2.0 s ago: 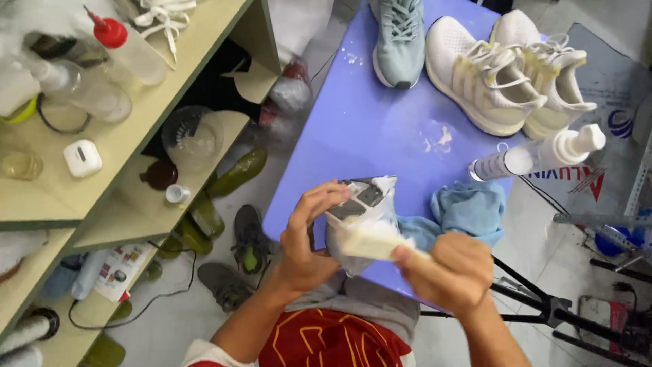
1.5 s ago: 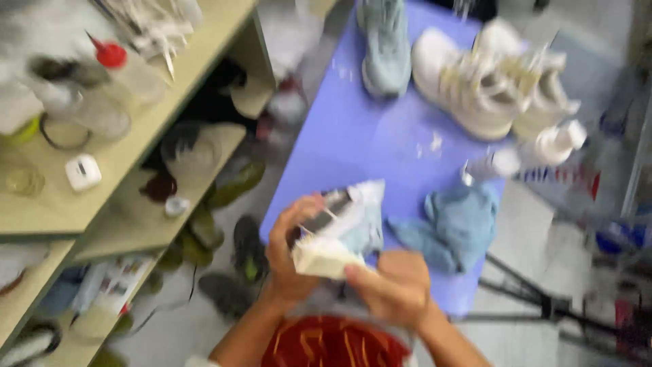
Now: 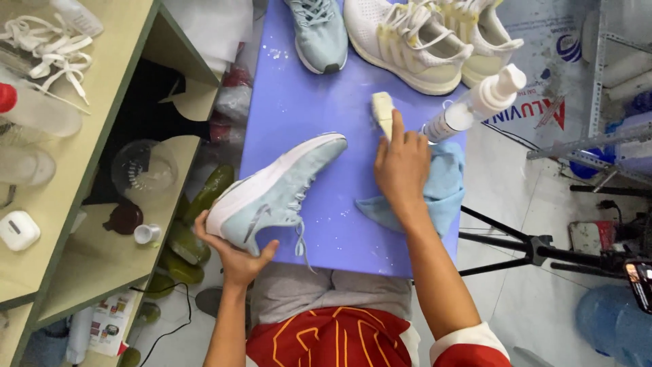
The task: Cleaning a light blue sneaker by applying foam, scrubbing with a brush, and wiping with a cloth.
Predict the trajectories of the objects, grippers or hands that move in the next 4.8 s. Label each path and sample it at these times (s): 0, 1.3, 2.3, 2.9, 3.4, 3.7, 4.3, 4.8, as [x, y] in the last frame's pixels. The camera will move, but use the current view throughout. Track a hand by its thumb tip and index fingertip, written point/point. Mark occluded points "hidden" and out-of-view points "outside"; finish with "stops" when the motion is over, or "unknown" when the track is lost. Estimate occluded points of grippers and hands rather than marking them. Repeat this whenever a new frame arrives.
light blue sneaker: [277, 192] [263, 219] [290, 233] [320, 201] [282, 223] [304, 212] [290, 211] [299, 192]
cream scrub brush: [385, 117] [399, 129] stops
blue cloth: [438, 194] [304, 210] [323, 184] [302, 279] [327, 165] [281, 286] [324, 213] [399, 210]
left hand: [282, 236]/[207, 209] [271, 238]/[241, 226] [291, 244]/[253, 240] [298, 262]/[277, 255] [287, 248]/[235, 222] [255, 250]/[229, 227] [243, 228]/[226, 214] [287, 209]/[259, 211]
right hand: [384, 140]/[396, 111] [290, 283]/[277, 245] [325, 183]/[328, 178] [287, 296]/[281, 308] [327, 184]/[322, 175] [305, 276]/[284, 288] [310, 229]/[308, 217] [464, 162]/[507, 145]

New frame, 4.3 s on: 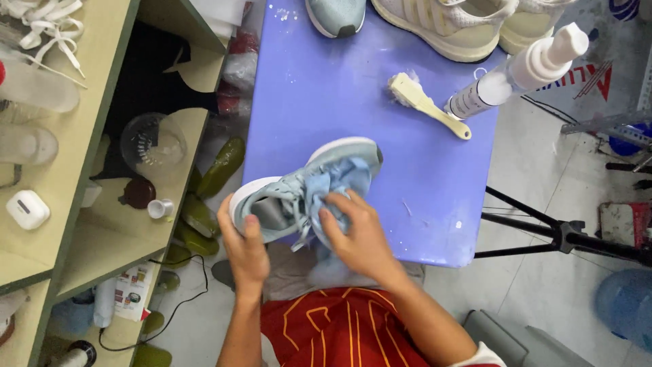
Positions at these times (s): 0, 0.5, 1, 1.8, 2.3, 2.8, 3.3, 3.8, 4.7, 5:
light blue sneaker: [301, 194] [309, 175] [310, 181] [304, 180] [319, 179] [318, 179] [315, 181] [314, 178] [315, 163] [317, 164]
cream scrub brush: [428, 105] [428, 105] [428, 105] [428, 105] [428, 105] [428, 105] [428, 105] [428, 105] [428, 105] [420, 94]
blue cloth: [336, 199] [400, 188] stops
white foam pump bottle: [514, 76] [514, 76] [514, 76] [514, 76] [514, 76] [397, 216] [398, 217] [413, 226] [508, 41] [508, 41]
left hand: [251, 212]/[234, 195] [296, 193]/[267, 194] [294, 183]/[287, 186] [347, 188]/[327, 183] [294, 174]/[297, 164] [288, 182]/[289, 163] [296, 182]/[295, 165] [285, 157]/[326, 160] [240, 139]/[319, 142] [243, 128]/[329, 144]
right hand: [321, 214]/[319, 201] [502, 149]/[557, 129] [333, 179]/[339, 147] [331, 201]/[353, 160] [497, 113]/[641, 113] [369, 219]/[361, 166] [368, 195]/[381, 143] [376, 194]/[391, 163] [587, 74]/[634, 56] [433, 115]/[429, 86]

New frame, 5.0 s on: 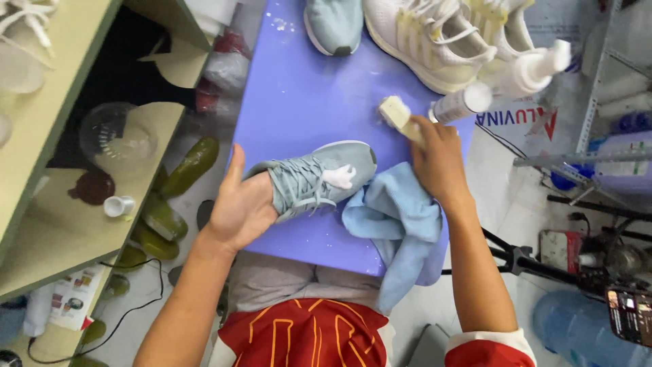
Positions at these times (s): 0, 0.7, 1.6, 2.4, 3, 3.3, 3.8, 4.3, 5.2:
light blue sneaker: [308, 181] [303, 178] [308, 171] [312, 172] [308, 171] [287, 189] [292, 191] [308, 179] [265, 179]
cream scrub brush: [405, 123] [328, 180] [358, 155] [303, 209] [299, 204] [305, 206] [320, 178] [306, 194] [381, 141]
blue cloth: [397, 219] [397, 219] [397, 219] [397, 219] [397, 219] [397, 219] [397, 219] [397, 219] [408, 208]
left hand: [238, 139]/[320, 163] [195, 171]/[307, 155] [165, 183]/[283, 150] [198, 221]/[293, 174] [216, 234]/[287, 183] [267, 270]/[304, 190] [293, 296]/[308, 212] [175, 227]/[272, 171] [149, 204]/[244, 160]
right hand: [415, 143]/[413, 117] [334, 199]/[327, 197] [367, 174]/[365, 171] [321, 229]/[311, 211] [321, 226]/[309, 207] [323, 226]/[314, 218] [341, 205]/[340, 207] [322, 210]/[320, 214] [366, 222]/[409, 186]

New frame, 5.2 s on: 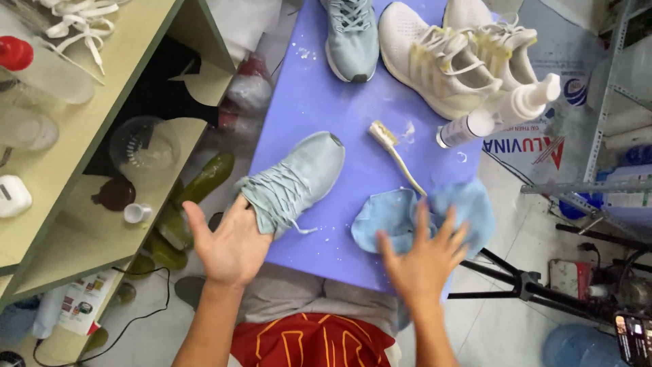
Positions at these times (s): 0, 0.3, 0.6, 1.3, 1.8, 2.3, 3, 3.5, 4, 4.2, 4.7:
light blue sneaker: [290, 186] [307, 201] [294, 219] [307, 210] [307, 208] [292, 211] [277, 190] [312, 191] [310, 177] [313, 187] [325, 199]
blue cloth: [423, 219] [371, 244] [338, 201] [333, 180] [398, 235] [353, 242] stops
white foam pump bottle: [497, 114] [497, 114] [497, 114] [497, 114] [497, 114] [526, 122] [379, 293] [381, 234] [386, 220] [402, 219] [354, 252]
left hand: [185, 202]/[272, 167] [220, 202]/[300, 179] [225, 207]/[313, 184] [229, 213]/[308, 181] [330, 271]/[308, 224] [253, 230]/[239, 197] [222, 233]/[256, 227] [257, 220]/[296, 229] [297, 222]/[257, 177] [290, 236]/[254, 197] [311, 248]/[281, 211]
right hand: [379, 235]/[422, 202] [377, 268]/[379, 247] [332, 213]/[322, 193] [338, 174]/[344, 166] [386, 232]/[391, 210] [506, 119]/[596, 112] [331, 272]/[331, 234] [346, 203]/[353, 169] [358, 177]/[365, 154] [373, 182]/[382, 147] [328, 259]/[327, 221]

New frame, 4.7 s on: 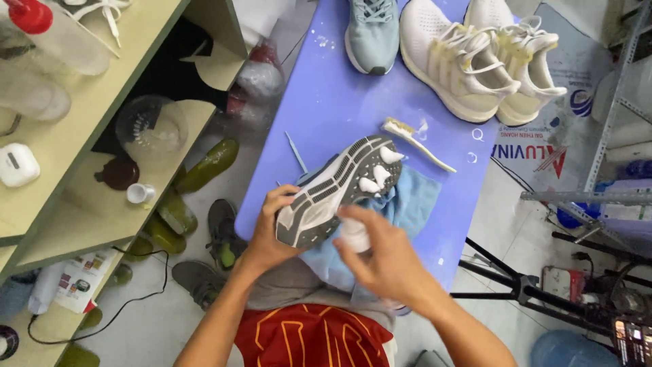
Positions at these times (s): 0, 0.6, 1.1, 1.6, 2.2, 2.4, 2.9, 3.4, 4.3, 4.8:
light blue sneaker: [336, 191] [337, 195] [334, 195] [332, 196] [328, 198] [329, 196] [330, 196] [328, 194] [341, 203] [326, 191]
cream scrub brush: [417, 144] [417, 144] [417, 144] [437, 127] [380, 165] [356, 183] [399, 160] [359, 204] [407, 164] [304, 229]
white foam pump bottle: [362, 245] [400, 230] [523, 133] stops
left hand: [318, 238]/[291, 199] [318, 238]/[302, 196] [314, 243]/[298, 187] [315, 239]/[298, 193] [315, 240]/[302, 197] [314, 241]/[299, 195] [313, 240]/[301, 193] [307, 235]/[298, 190] [301, 238]/[308, 201] [291, 241]/[289, 189]
right hand: [338, 250]/[339, 211] [374, 223]/[394, 193] [528, 121]/[642, 107] [442, 156]/[450, 135] [391, 201]/[379, 179] [374, 207]/[360, 195] [401, 188]/[397, 170] [370, 233]/[358, 214] [407, 197]/[402, 178] [313, 259]/[301, 230]

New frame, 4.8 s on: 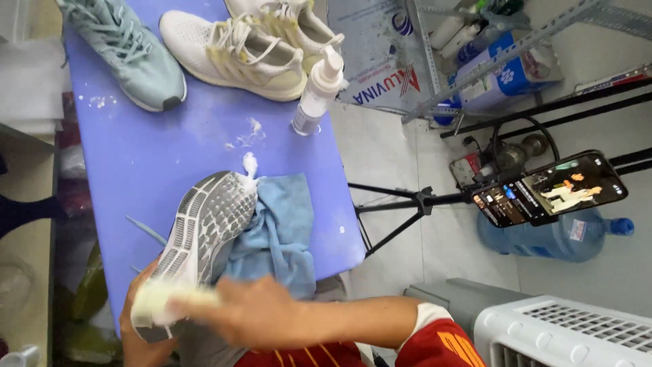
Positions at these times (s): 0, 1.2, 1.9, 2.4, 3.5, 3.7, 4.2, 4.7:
light blue sneaker: [199, 240] [201, 247] [197, 240] [202, 242] [146, 236] [141, 244] [167, 242] [170, 287]
cream scrub brush: [178, 301] [172, 229] [155, 320] [240, 179] [267, 138] [268, 148] stops
blue cloth: [273, 232] [273, 232] [273, 232] [273, 232] [273, 232] [273, 232] [228, 239] [181, 235]
left hand: [191, 310]/[155, 265] [205, 292]/[165, 256] [205, 299]/[162, 256] [208, 288]/[165, 260] [182, 287]/[137, 278] [173, 291]/[133, 285] [198, 292]/[157, 285] [187, 323]/[144, 292]
right hand: [212, 317]/[175, 304] [242, 221]/[204, 220] [227, 310]/[191, 309] [267, 187]/[255, 170] [293, 144]/[284, 122] [288, 185]/[283, 157] [228, 201]/[206, 179] [216, 209]/[190, 196]

